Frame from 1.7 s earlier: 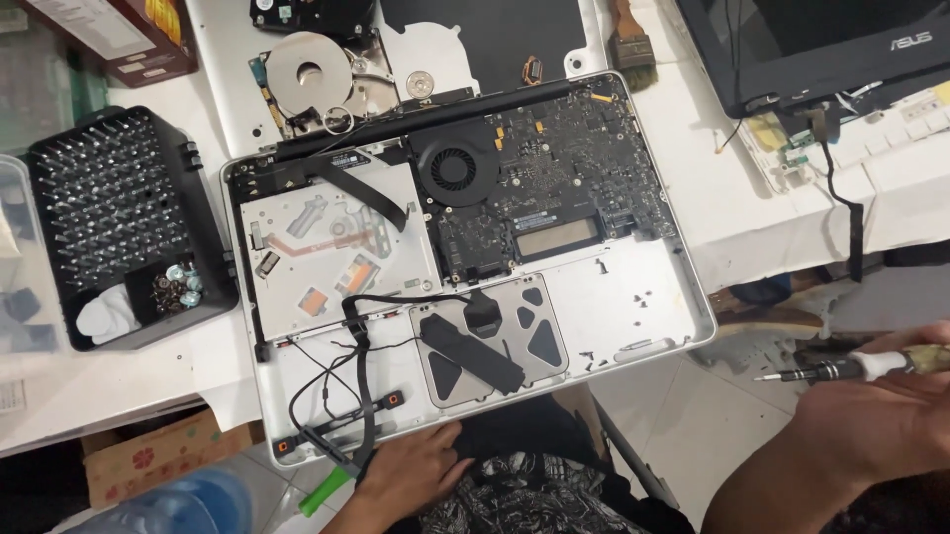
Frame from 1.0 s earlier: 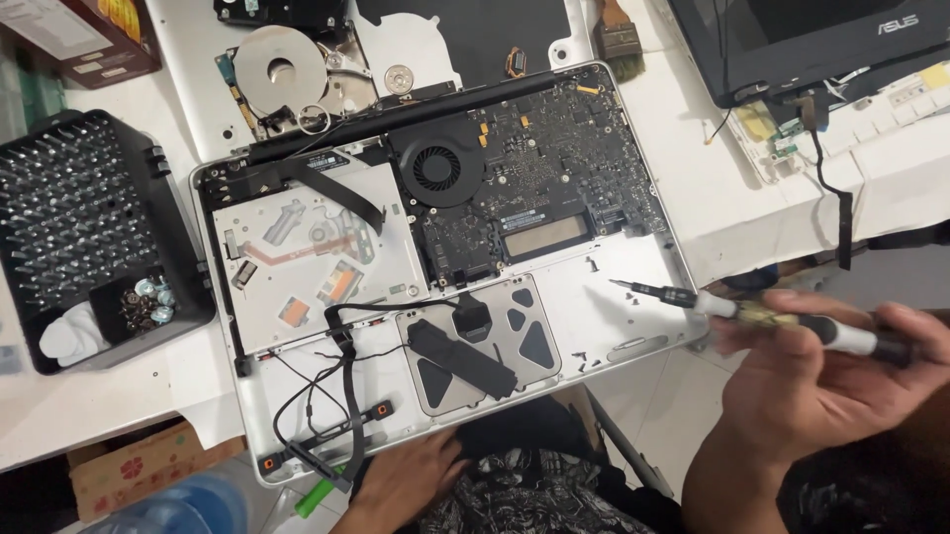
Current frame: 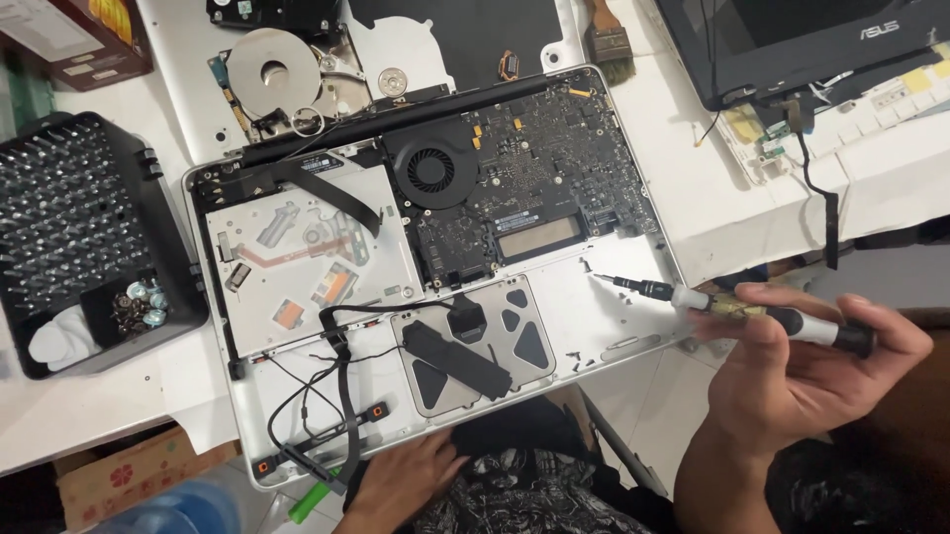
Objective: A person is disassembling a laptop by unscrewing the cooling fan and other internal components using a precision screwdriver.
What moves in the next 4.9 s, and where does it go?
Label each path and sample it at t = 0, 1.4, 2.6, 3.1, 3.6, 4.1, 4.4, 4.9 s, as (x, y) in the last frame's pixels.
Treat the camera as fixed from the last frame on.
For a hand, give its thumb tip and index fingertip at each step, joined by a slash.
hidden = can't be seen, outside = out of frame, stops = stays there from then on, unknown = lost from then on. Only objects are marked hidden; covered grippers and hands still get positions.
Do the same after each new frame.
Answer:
grey and black precision screwdriver: (742, 310) (761, 366) (773, 356) (725, 339) (728, 417) (782, 456) (785, 520) outside
tiny dark screw: (586, 267) (587, 349) (571, 369) (540, 383) (538, 413) (551, 435) hidden hidden
left hand: (464, 466)/(446, 457) (591, 377)/(577, 368) (564, 395)/(552, 396) (501, 407)/(488, 418) (511, 444)/(496, 440) (520, 459)/(504, 465) (539, 468)/(507, 484) (546, 471)/(506, 491)
right hand: (771, 310)/(840, 310) (817, 373)/(872, 348) (773, 362)/outside (714, 346)/(904, 365) (696, 400)/(726, 411) (767, 464)/(728, 423) outside/(742, 463) outside/(769, 482)

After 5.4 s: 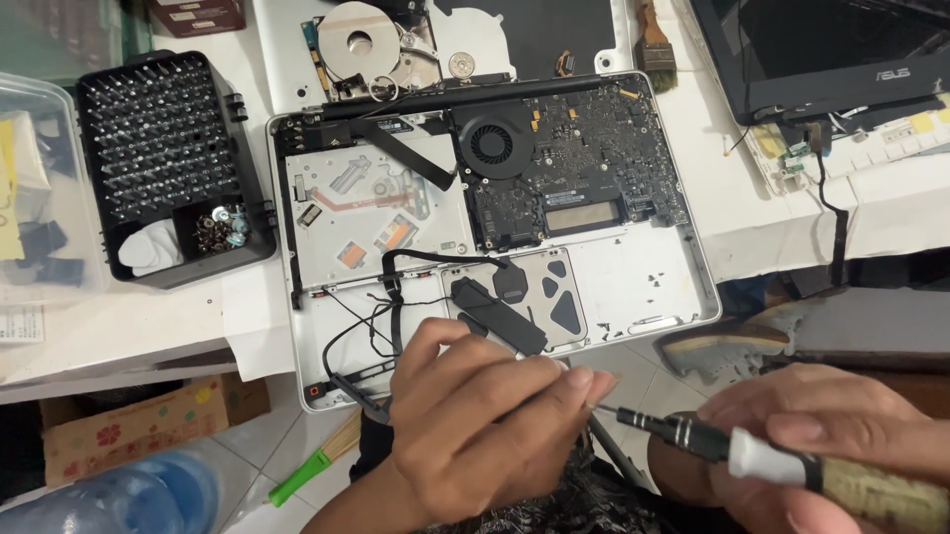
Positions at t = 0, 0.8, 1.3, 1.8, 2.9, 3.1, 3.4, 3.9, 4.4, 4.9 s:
grey and black precision screwdriver: (813, 472) (653, 157) (611, 191) (583, 185) (605, 211) (554, 189) (556, 200) (559, 202) (511, 191) (509, 180)
left hand: (612, 371)/(583, 374) (530, 330)/(470, 264) (519, 323)/(461, 276) (518, 319)/(464, 275) (520, 322)/(467, 275) (522, 325)/(467, 275) (528, 329)/(467, 272) (548, 338)/(485, 269) (550, 337)/(482, 263) (550, 343)/(492, 272)
right hand: (794, 432)/(736, 423) (596, 197)/(717, 91) (620, 107)/(578, 209) (597, 160)/(545, 196) (607, 127)/(558, 215) (600, 129)/(529, 214) (590, 166)/(531, 211) (588, 188)/(521, 211) (507, 247)/(513, 121) (497, 223)/(518, 113)

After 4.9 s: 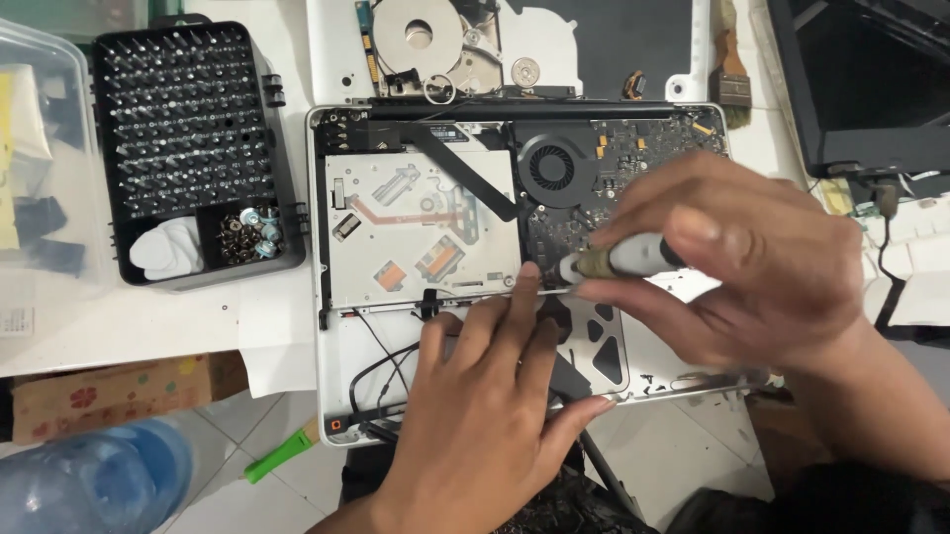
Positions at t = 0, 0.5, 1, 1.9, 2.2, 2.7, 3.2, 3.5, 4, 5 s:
left hand: (605, 407)/(548, 321) (621, 422)/(567, 340) (625, 429)/(568, 342) (625, 434)/(571, 355) (622, 430)/(566, 358) (625, 426)/(566, 365) stops
right hand: (580, 285)/(688, 213) (582, 276)/(648, 191) (588, 284)/(656, 213) (584, 288)/(654, 218) (592, 292)/(650, 237) (574, 295)/(619, 245) (596, 273)/(631, 241) (601, 273)/(641, 224) (597, 285)/(619, 229) (574, 305)/(615, 254)

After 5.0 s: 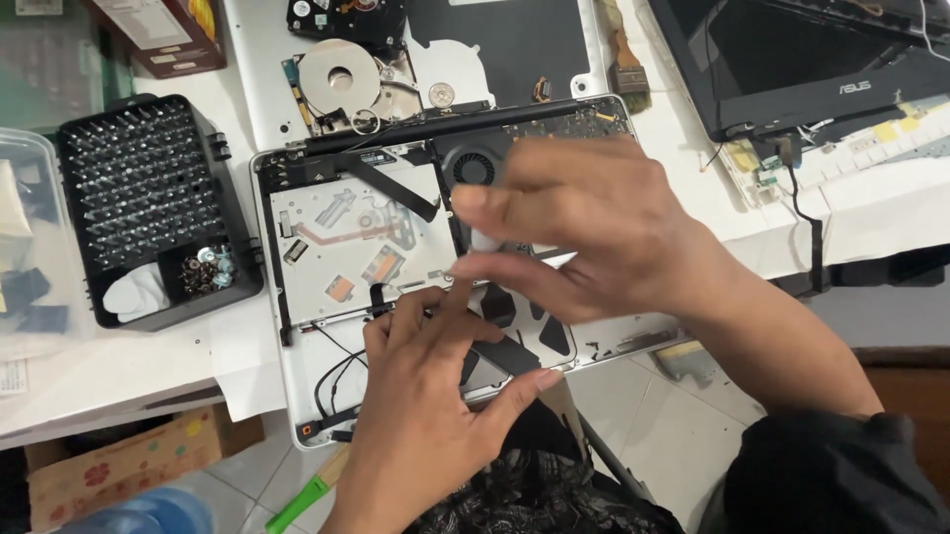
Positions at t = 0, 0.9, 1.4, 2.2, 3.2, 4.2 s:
grey and black precision screwdriver: (485, 234) (494, 228) (507, 244) (493, 242) (491, 243) (494, 219)
left hand: (552, 380)/(501, 345) (548, 375)/(483, 353) (550, 373)/(482, 332) (544, 369)/(476, 336) (552, 368)/(484, 350) (551, 371)/(485, 346)
right hand: (458, 274)/(467, 222) (471, 264)/(486, 212) (487, 267)/(500, 218) (504, 251)/(494, 220) (499, 243)/(492, 216) (472, 244)/(507, 213)

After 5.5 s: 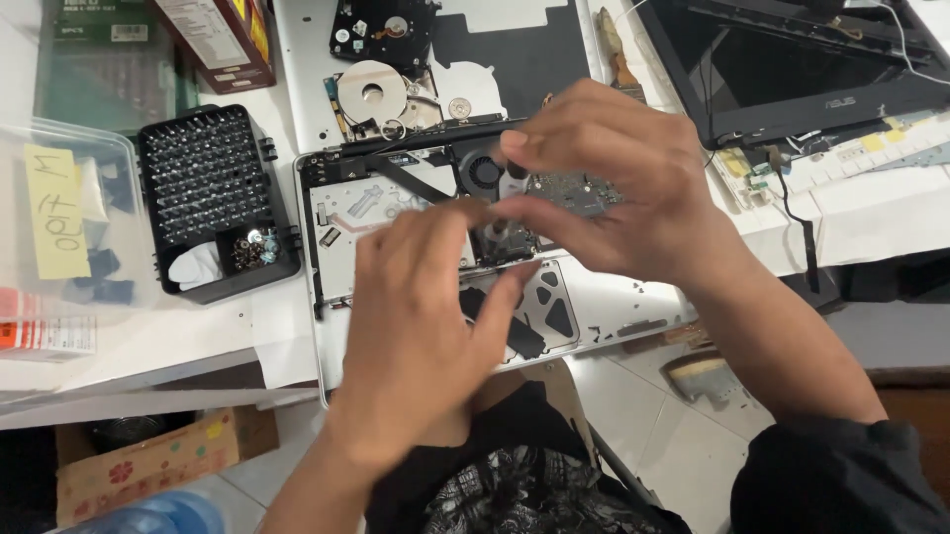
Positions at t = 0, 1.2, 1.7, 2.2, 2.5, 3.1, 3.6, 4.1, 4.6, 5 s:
grey and black precision screwdriver: (509, 190) (491, 205) (500, 187) (500, 201) (491, 204) (490, 192) (490, 189) (486, 202) (491, 202) (487, 192)
left hand: (528, 262)/(494, 223) (492, 259)/(481, 231) (475, 279)/(480, 241) (472, 281)/(484, 234) (471, 281)/(485, 238) (469, 280)/(488, 234) (468, 281)/(485, 248) (466, 283)/(485, 263) stops
right hand: (492, 205)/(514, 164) (502, 231)/(495, 181) (490, 223)/(514, 163) (496, 228)/(516, 162) (494, 231)/(503, 170) (489, 221)/(495, 154) (475, 227)/(492, 144) (482, 235)/(489, 174) (483, 224)/(502, 160) (471, 226)/(491, 151)

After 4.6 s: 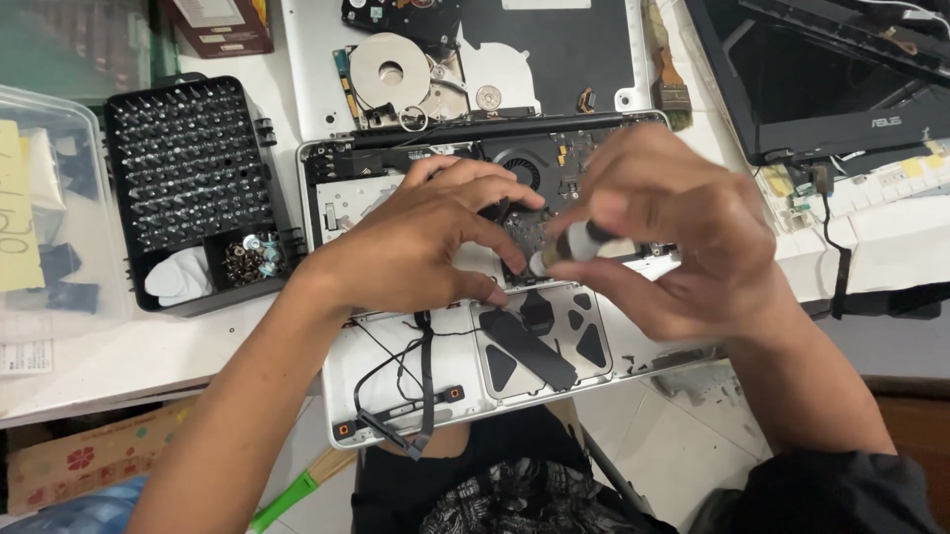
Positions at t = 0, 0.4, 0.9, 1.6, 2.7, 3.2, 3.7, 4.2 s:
grey and black precision screwdriver: (574, 243) (572, 231) (570, 229) (564, 214) (573, 233) (567, 226) (564, 248) (569, 234)
right hand: (551, 261)/(607, 201) (538, 262)/(595, 189) (545, 257)/(603, 202) (531, 253)/(586, 196) (551, 249)/(658, 184) (547, 251)/(627, 172) (544, 261)/(599, 214) (536, 260)/(603, 196)

